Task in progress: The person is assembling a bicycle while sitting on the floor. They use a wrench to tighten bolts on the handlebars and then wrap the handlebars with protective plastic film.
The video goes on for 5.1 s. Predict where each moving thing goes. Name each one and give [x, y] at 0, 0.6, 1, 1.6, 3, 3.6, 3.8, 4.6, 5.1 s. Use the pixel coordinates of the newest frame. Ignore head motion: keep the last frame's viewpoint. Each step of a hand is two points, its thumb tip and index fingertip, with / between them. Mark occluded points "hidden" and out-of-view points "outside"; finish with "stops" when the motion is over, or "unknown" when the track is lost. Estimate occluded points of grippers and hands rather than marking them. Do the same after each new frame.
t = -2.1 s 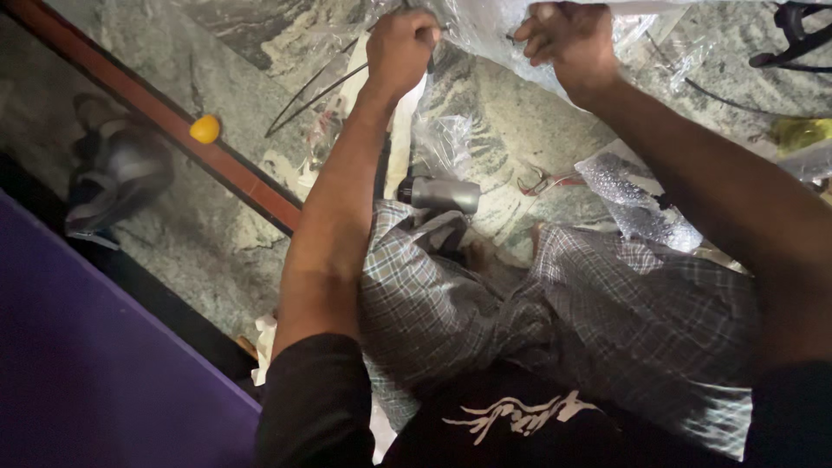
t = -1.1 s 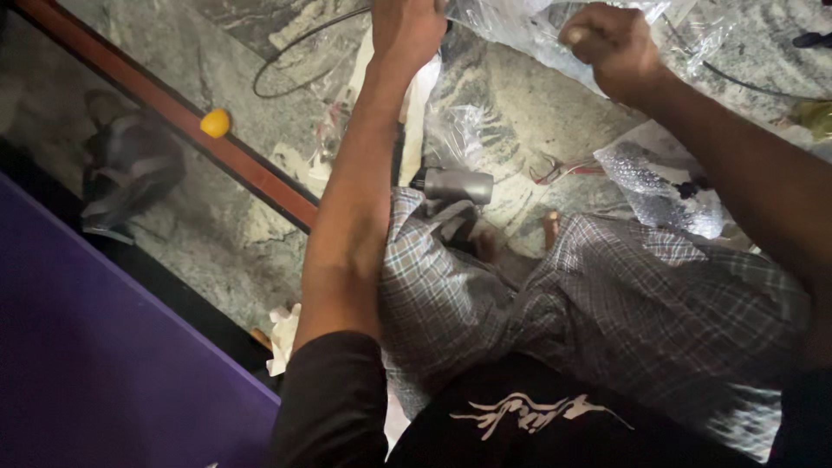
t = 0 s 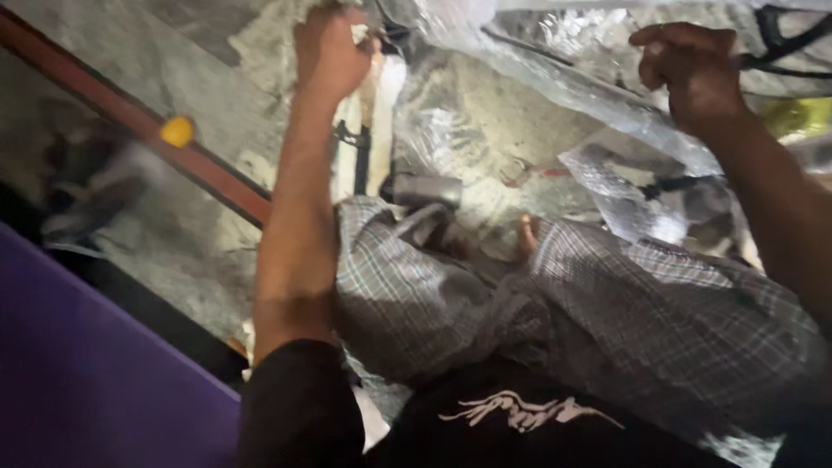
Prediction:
black cable housing: [387, 21] hidden hidden [522, 16] [514, 22] [524, 14] [523, 14] [524, 13] [513, 12]
right hand: [648, 47]/[635, 53] [644, 63]/[643, 73] [658, 44]/[649, 59] [650, 86]/[666, 69] [644, 103]/[671, 86] [640, 97]/[673, 75] [636, 98]/[667, 78] [636, 100]/[659, 70] [638, 100]/[657, 68]

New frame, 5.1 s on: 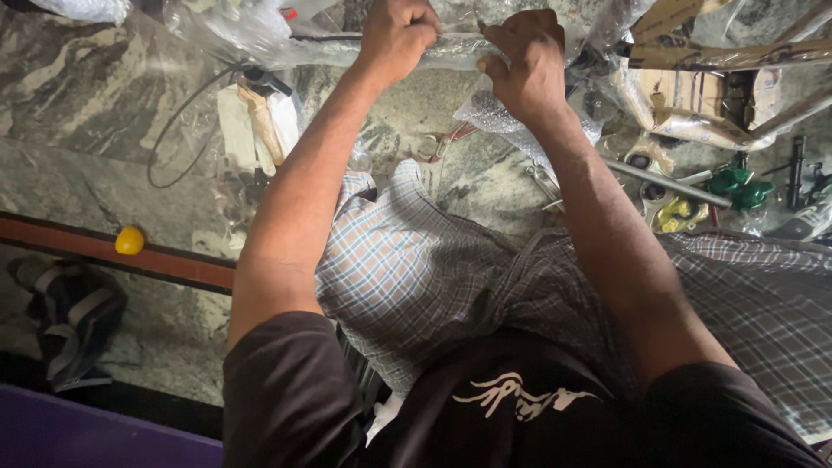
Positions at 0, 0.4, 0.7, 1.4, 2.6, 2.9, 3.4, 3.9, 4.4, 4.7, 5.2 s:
black cable housing: [345, 38] [348, 36] [353, 32] [359, 35] [357, 38] [367, 41] [346, 36] [361, 38] [375, 38] [370, 37] [357, 39]
left hand: [432, 34]/[437, 34] [440, 34]/[445, 30] [445, 32]/[452, 30] [450, 34]/[455, 31] [444, 40]/[448, 39] [457, 40]/[461, 42] [425, 41]/[428, 40] [455, 41]/[457, 33] [471, 41]/[468, 36] [470, 41]/[465, 36] [446, 48]/[442, 41]
right hand: [488, 67]/[486, 33] [486, 69]/[485, 32] [486, 64]/[486, 31] [489, 62]/[470, 41] [498, 62]/[496, 39] [498, 62]/[495, 40] [501, 61]/[499, 39] [528, 88]/[522, 64] [557, 60]/[565, 69] [559, 65]/[560, 68] [527, 74]/[535, 49]

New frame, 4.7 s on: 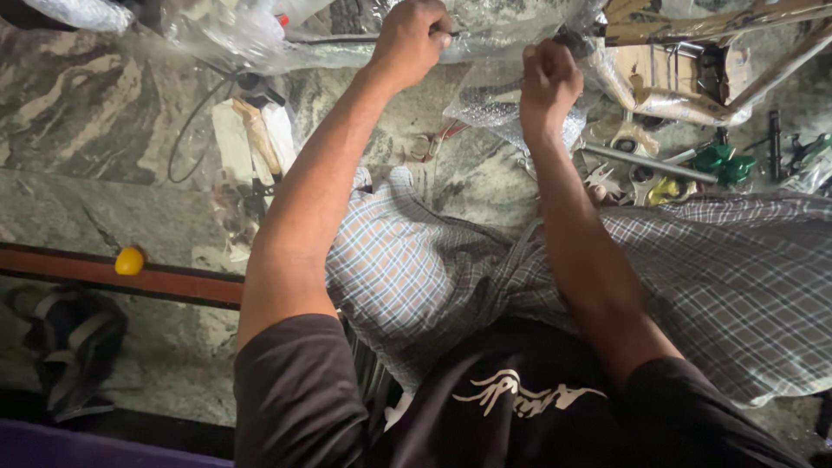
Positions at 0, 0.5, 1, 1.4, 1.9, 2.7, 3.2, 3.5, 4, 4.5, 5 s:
black cable housing: [354, 42] [342, 44] [350, 49] [351, 56] [352, 46] [356, 45] [358, 47] [350, 50] [350, 49] [350, 61] [347, 57]
left hand: [450, 40]/[444, 35] [427, 48]/[423, 41] [432, 50]/[428, 49] [444, 51]/[444, 47] [435, 49]/[435, 41] [436, 53]/[440, 54] [447, 47]/[445, 46] [430, 46]/[434, 40] [439, 46]/[429, 46] [426, 64]/[424, 62] [426, 55]/[425, 56]
right hand: [536, 58]/[537, 61] [506, 68]/[511, 43] [489, 72]/[498, 41] [490, 75]/[496, 42] [491, 60]/[497, 36] [484, 59]/[482, 40] [482, 39]/[481, 34] [486, 31]/[489, 28] [514, 10]/[518, 14] [515, 28]/[517, 23] [509, 29]/[514, 25]

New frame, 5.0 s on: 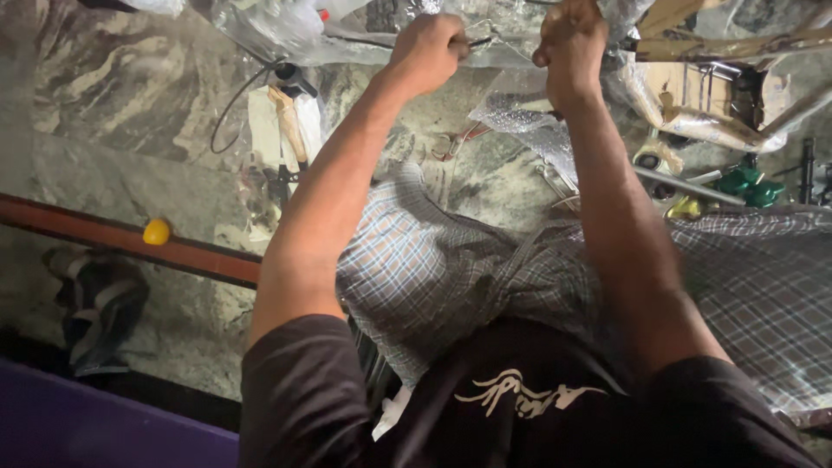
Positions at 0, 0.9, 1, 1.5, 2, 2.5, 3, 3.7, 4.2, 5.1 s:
black cable housing: [380, 47] [383, 39] [382, 38] [385, 41] [390, 57] [499, 66] [513, 67] [540, 95] [530, 101] [549, 91]
left hand: [458, 50]/[458, 51] [470, 37]/[472, 35] [472, 40]/[468, 41] [466, 45]/[463, 43] [474, 60]/[472, 53] [614, 88]/[627, 85] [662, 60]/[671, 54] [639, 174]/[648, 145] [625, 171]/[622, 173] [662, 122]/[652, 87]
right hand: [546, 28]/[552, 24] [532, 36]/[540, 41] [532, 52]/[540, 49] [547, 82]/[554, 78] [653, 112]/[640, 107] [676, 137]/[666, 134] [730, 89]/[743, 83] [740, 149]/[746, 134] [755, 129]/[757, 108] [697, 130]/[719, 100]

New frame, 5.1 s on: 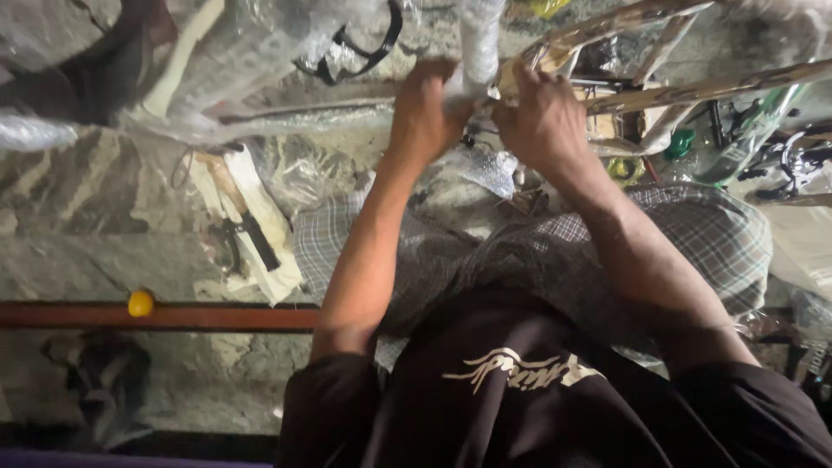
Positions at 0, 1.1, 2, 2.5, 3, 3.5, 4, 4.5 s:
brown paper and plastic wrapping piece: [549, 112] [549, 112] [549, 112] [549, 112] [549, 112] [561, 119] [551, 134] [560, 112]
left hand: [480, 104]/[464, 75] [490, 89]/[467, 74] [539, 122]/[523, 102] [528, 128]/[521, 112] [539, 110]/[530, 84] [508, 114]/[522, 101] [543, 143]/[546, 142] [503, 123]/[520, 100]
right hand: [507, 104]/[518, 74] [540, 164]/[535, 163] [529, 109]/[532, 103] [549, 113]/[555, 114] [502, 204]/[509, 203] [580, 106]/[587, 93] [587, 99]/[584, 110] [591, 116]/[589, 105]

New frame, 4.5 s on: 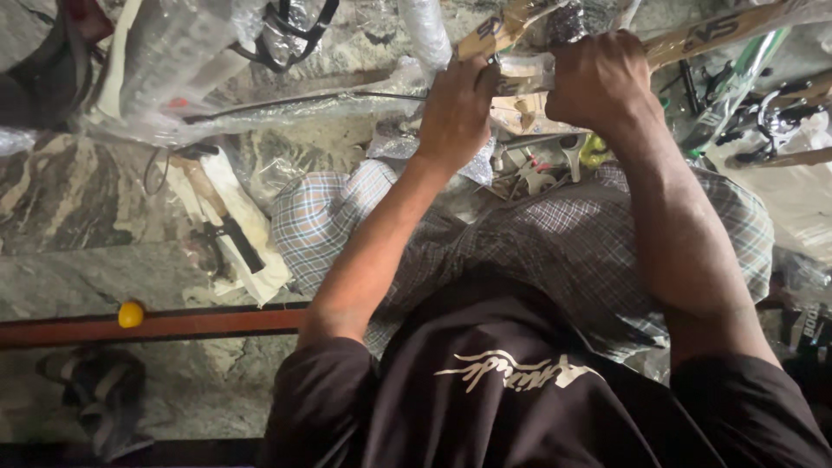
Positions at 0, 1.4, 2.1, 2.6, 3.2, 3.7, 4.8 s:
brown paper and plastic wrapping piece: [523, 74] [401, 9] [498, 92] hidden hidden hidden hidden
brown paper and plastic wrapping piece: [489, 36] [489, 36] [489, 36] [514, 32] [532, 33] [523, 8] [518, 13]
left hand: [479, 98]/[494, 72] [368, 58]/[356, 66] [484, 86]/[476, 80] [452, 22]/[454, 19] [497, 28]/[499, 9] [497, 2]/outside [500, 9]/outside
right hand: [570, 83]/[567, 72] [585, 32]/[575, 33] [505, 123]/[475, 56] unknown

